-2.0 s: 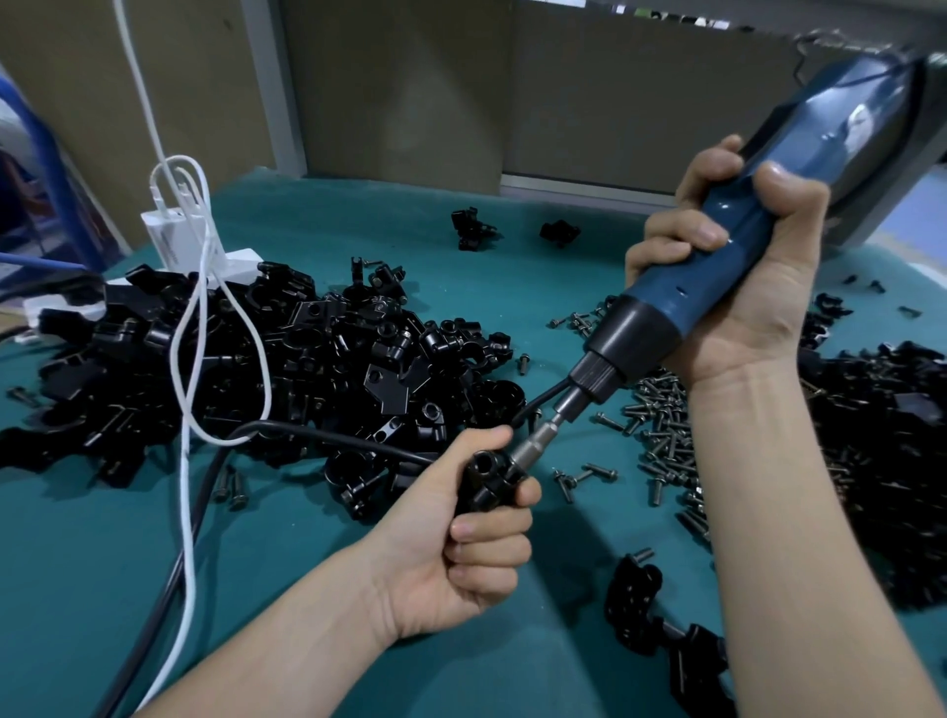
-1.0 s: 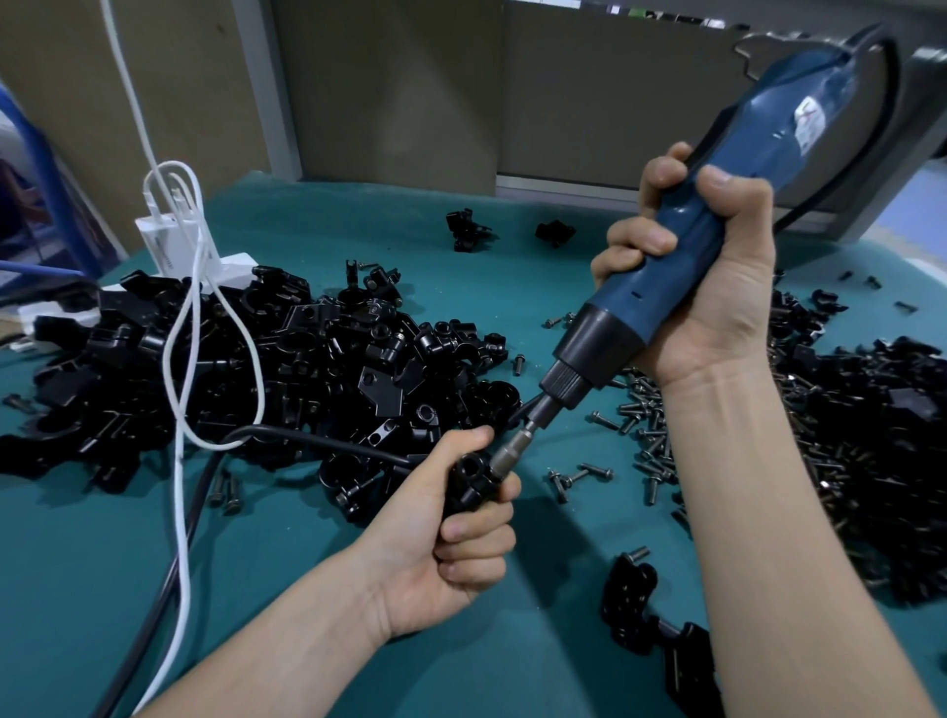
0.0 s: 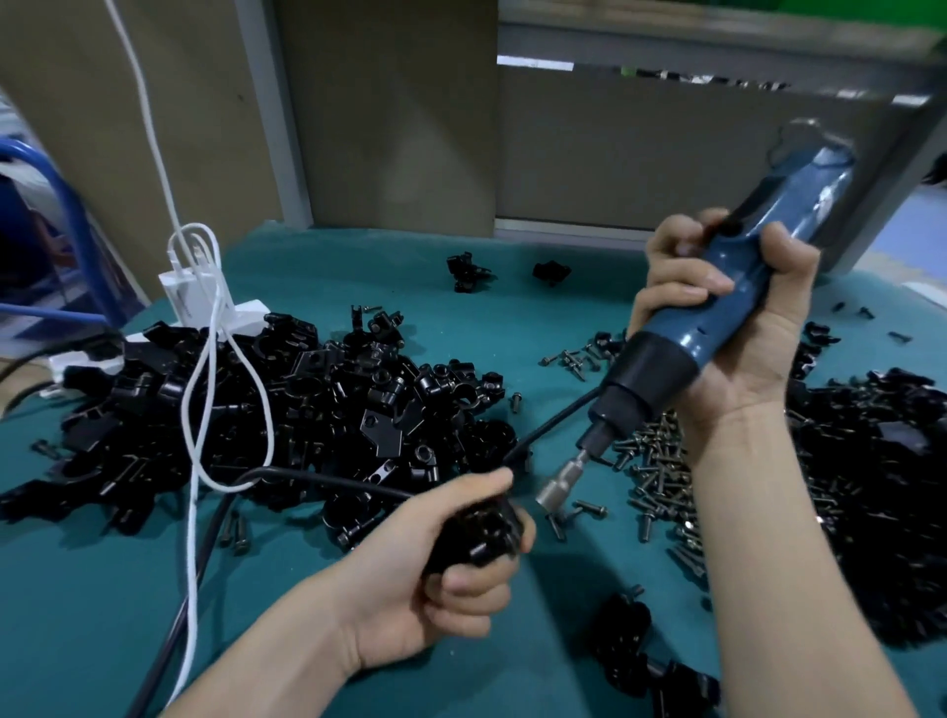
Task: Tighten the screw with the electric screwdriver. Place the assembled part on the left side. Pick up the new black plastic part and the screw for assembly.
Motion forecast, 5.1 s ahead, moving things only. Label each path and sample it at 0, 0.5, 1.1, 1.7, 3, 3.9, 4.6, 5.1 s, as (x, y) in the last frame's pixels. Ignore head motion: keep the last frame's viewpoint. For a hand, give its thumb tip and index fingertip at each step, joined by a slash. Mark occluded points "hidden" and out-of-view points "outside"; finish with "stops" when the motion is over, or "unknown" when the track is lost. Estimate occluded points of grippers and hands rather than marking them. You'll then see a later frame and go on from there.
blue electric screwdriver: (718, 303) (600, 448) (631, 463) stops
black plastic clamp: (636, 659) (636, 659) (656, 677) (528, 480) (552, 463) (553, 473) (564, 494) (570, 490)
small black clamp cap: hidden hidden hidden (568, 435) (557, 439) (567, 463) (557, 479) (559, 475)
left hand: (526, 476)/(527, 540) (427, 367)/(407, 354) outside/(682, 654) (591, 500)/(530, 443) (544, 484)/(543, 404) (551, 484)/(551, 415) (562, 528)/(559, 470) (557, 522)/(557, 469)
right hand: (736, 224)/(701, 221) (558, 371)/(599, 325) (668, 300)/(681, 284) (551, 460)/(560, 439) (552, 482)/(559, 434) (564, 503)/(558, 444) (567, 515)/(565, 475) (573, 514)/(571, 475)

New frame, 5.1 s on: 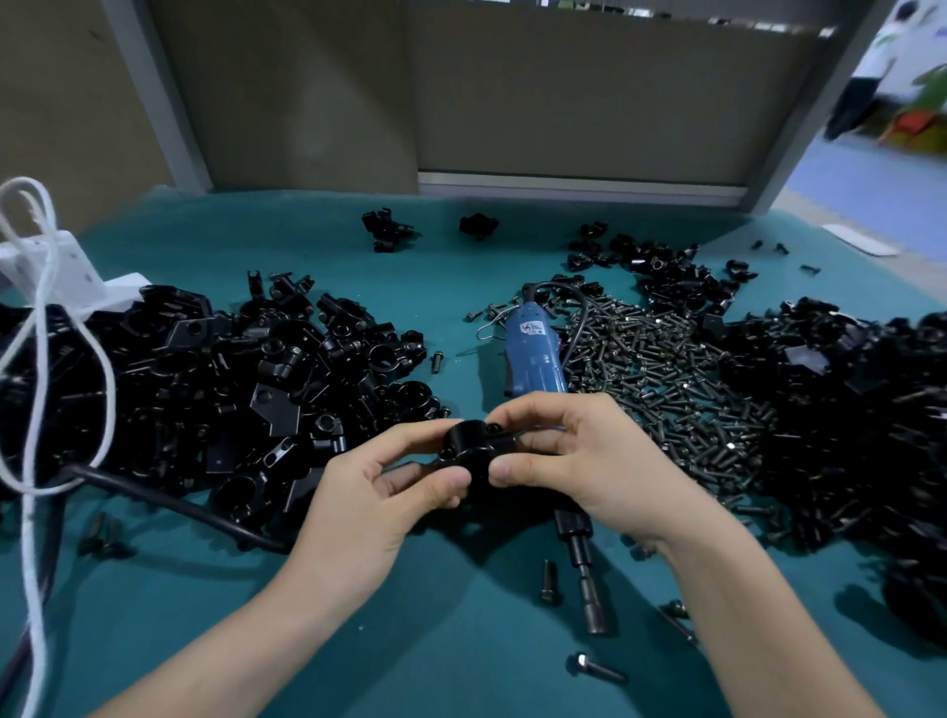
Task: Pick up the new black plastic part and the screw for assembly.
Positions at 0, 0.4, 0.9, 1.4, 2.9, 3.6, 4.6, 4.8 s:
black plastic clamp: (473, 450) (478, 453) (477, 458) (483, 474) (492, 480) stops
small black clamp cap: (469, 437) (472, 438) (471, 443) (476, 462) (487, 468) (477, 467) (479, 468) (485, 471)
metal screw: hidden hidden (607, 365) (476, 450) (485, 467) (473, 465) (478, 467) (485, 471)
metal screw: hidden hidden hidden hidden (587, 358) (596, 364) (509, 443) (516, 452)
left hand: (466, 485)/(466, 430) (469, 481)/(474, 440) (480, 489)/(482, 433) (494, 506)/(492, 467) (497, 515)/(489, 468) (492, 518)/(489, 456) (488, 521)/(488, 453) (494, 525)/(495, 458)
right hand: (487, 475)/(481, 435) (627, 375)/(619, 343) (609, 361)/(605, 363) (490, 430)/(471, 434) (588, 363)/(582, 358) (610, 368)/(603, 335) (511, 450)/(500, 432) (512, 459)/(506, 445)

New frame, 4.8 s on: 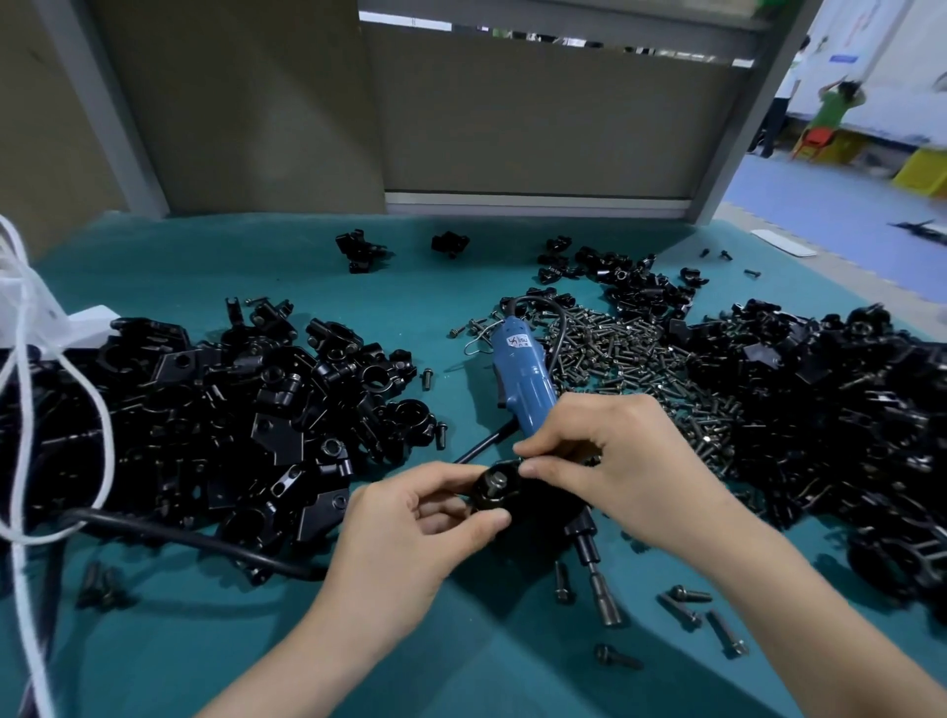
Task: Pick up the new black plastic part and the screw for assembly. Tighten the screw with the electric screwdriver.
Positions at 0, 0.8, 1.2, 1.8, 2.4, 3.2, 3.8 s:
blue electric screwdriver: (542, 420) (542, 420) (542, 420) (556, 398) (586, 286) (575, 285) (569, 294)
black plastic clamp: (500, 490) (468, 470) (411, 493) (413, 479) (410, 476) (412, 479) (435, 500)
small black clamp cap: (497, 481) (478, 456) (420, 474) (419, 461) (415, 462) (417, 464) (442, 488)
metal screw: (497, 481) (490, 454) (434, 466) (427, 448) (426, 442) (426, 448) (451, 474)
metal screw: (521, 460) hidden hidden (456, 456) hidden hidden hidden
left hand: (512, 532)/(505, 468) (502, 483)/(488, 427) (456, 455)/(461, 446) (456, 462)/(455, 469) (449, 458)/(432, 486) (451, 454)/(435, 487) (475, 491)/(446, 504)
right hand: (518, 468)/(511, 454) (478, 451)/(467, 470) (423, 441)/(428, 472) (510, 364)/(530, 366) (612, 214)/(605, 222) (586, 215)/(567, 221) (573, 224)/(561, 236)

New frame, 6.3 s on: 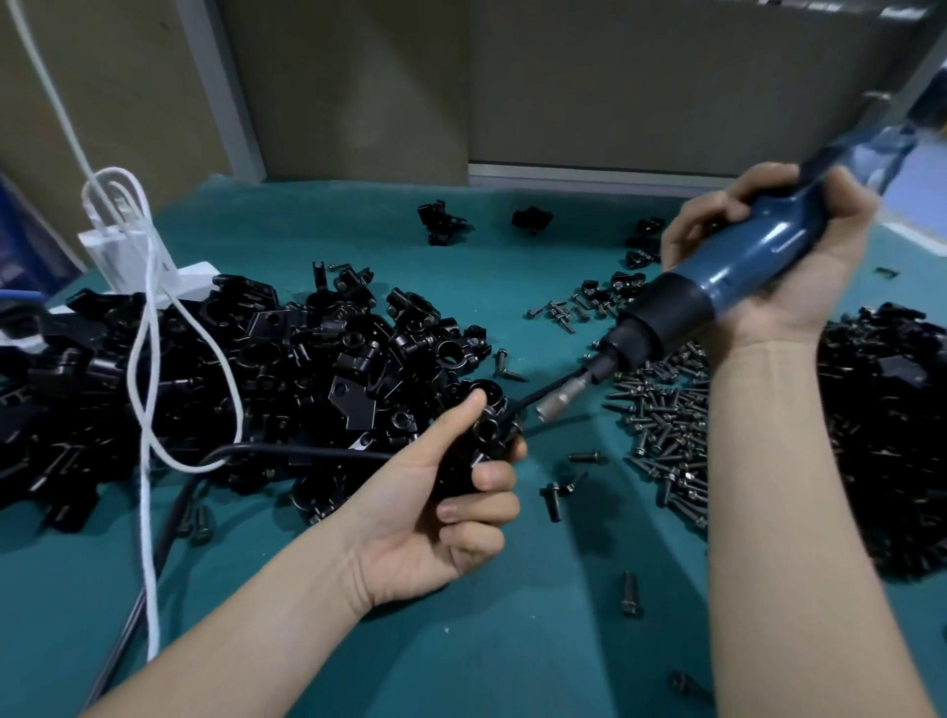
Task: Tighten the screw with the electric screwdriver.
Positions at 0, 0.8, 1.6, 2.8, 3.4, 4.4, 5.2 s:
blue electric screwdriver: (732, 266) (690, 266) (675, 269) (674, 267) (686, 280) (716, 282) (777, 276)
black plastic clamp: (476, 449) (475, 458) (472, 465) (483, 475) (485, 470) (498, 480) (482, 475)
left hand: (488, 401)/(517, 453) (505, 421)/(509, 474) (497, 416)/(522, 466) (515, 428)/(524, 480) (504, 421)/(527, 471) (507, 423)/(531, 451) (498, 403)/(544, 447)
right hand: (821, 148)/(774, 183) (738, 179)/(701, 190) (723, 180)/(690, 190) (726, 178)/(688, 178) (757, 172)/(716, 184) (822, 170)/(726, 146) outside

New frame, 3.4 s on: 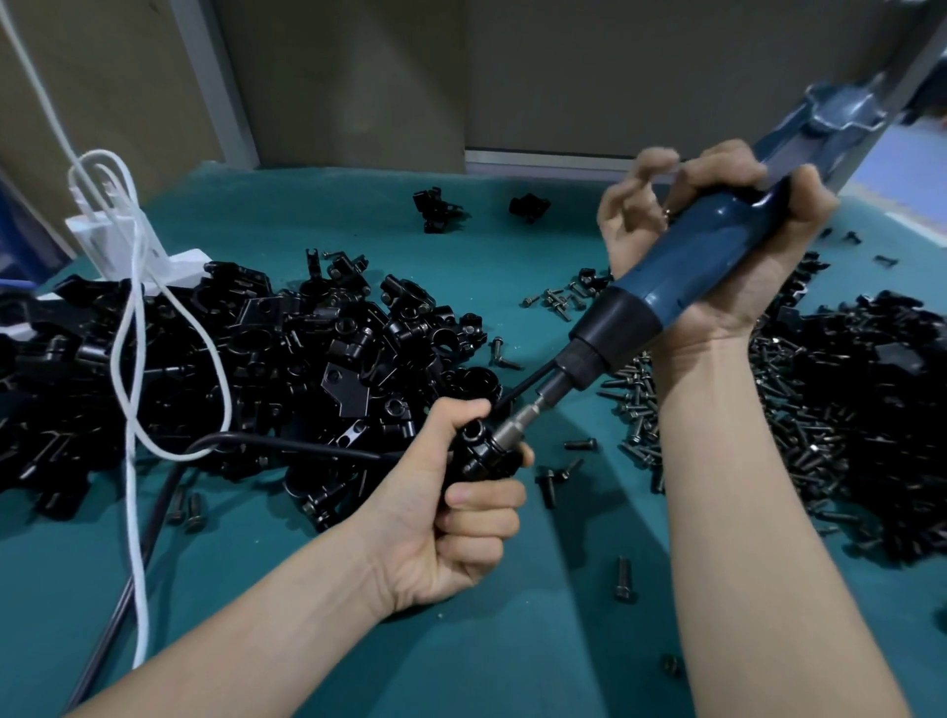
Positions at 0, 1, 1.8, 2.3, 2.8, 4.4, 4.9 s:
blue electric screwdriver: (684, 264) (721, 261) (778, 262) (695, 253) (665, 267) hidden hidden
black plastic clamp: (479, 456) (493, 467) (476, 461) (466, 442) (468, 446) hidden hidden
left hand: (498, 407)/(522, 456) (502, 410)/(527, 438) (492, 389)/(540, 433) (466, 368)/(509, 415) (474, 375)/(486, 418) unknown
right hand: (758, 152)/(715, 164) (824, 146)/(726, 124) outside (726, 131)/(722, 157) (677, 164)/(680, 185) unknown

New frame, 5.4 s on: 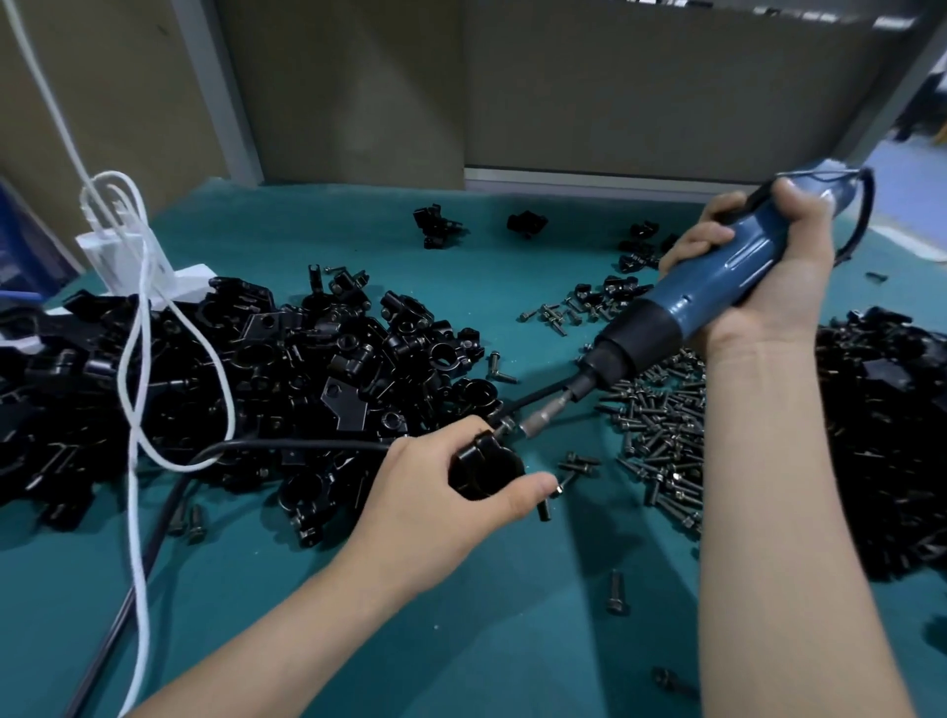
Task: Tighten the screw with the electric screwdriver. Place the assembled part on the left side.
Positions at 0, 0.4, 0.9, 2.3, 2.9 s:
blue electric screwdriver: hidden (680, 289) (695, 292) (612, 414) (612, 414)
black plastic clamp: hidden (491, 489) (493, 493) (485, 446) outside

